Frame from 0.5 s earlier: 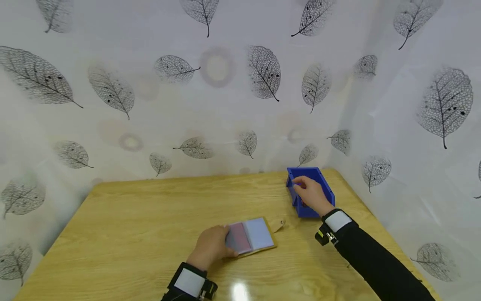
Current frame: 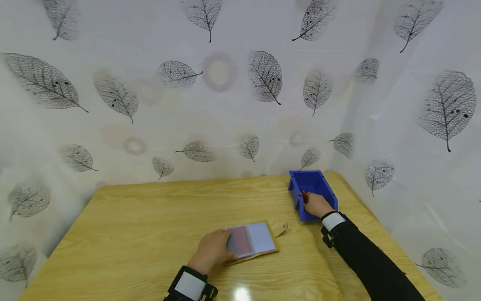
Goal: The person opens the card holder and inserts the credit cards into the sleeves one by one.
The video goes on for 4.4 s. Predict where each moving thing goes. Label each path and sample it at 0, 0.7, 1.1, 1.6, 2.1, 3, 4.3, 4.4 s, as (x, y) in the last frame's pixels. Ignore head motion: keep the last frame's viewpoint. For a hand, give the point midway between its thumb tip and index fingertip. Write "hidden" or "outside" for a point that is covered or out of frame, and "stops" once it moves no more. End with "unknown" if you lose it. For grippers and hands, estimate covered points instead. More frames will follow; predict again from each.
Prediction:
red credit card with black stripe: hidden (307, 198) (311, 200) (274, 214) (257, 236) (254, 238) (246, 240) (245, 239)
right hand: (304, 204) (310, 205) (312, 194) (271, 205) (256, 231) (255, 233) (253, 228) (253, 228)

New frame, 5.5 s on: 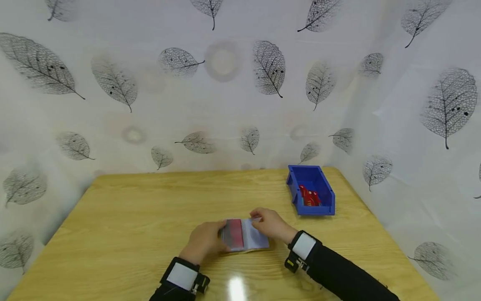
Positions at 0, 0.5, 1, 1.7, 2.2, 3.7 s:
yellow card holder with clear sleeves: (243, 235) (229, 232) (233, 231) (248, 228) (247, 227) (241, 225)
red credit card with black stripe: (234, 233) (220, 230) (220, 230) hidden hidden hidden
left hand: (227, 236) (204, 221) (203, 219) (247, 224) (248, 226) (241, 227)
right hand: (251, 221) (262, 226) (261, 224) (264, 223) (266, 219) (241, 230)

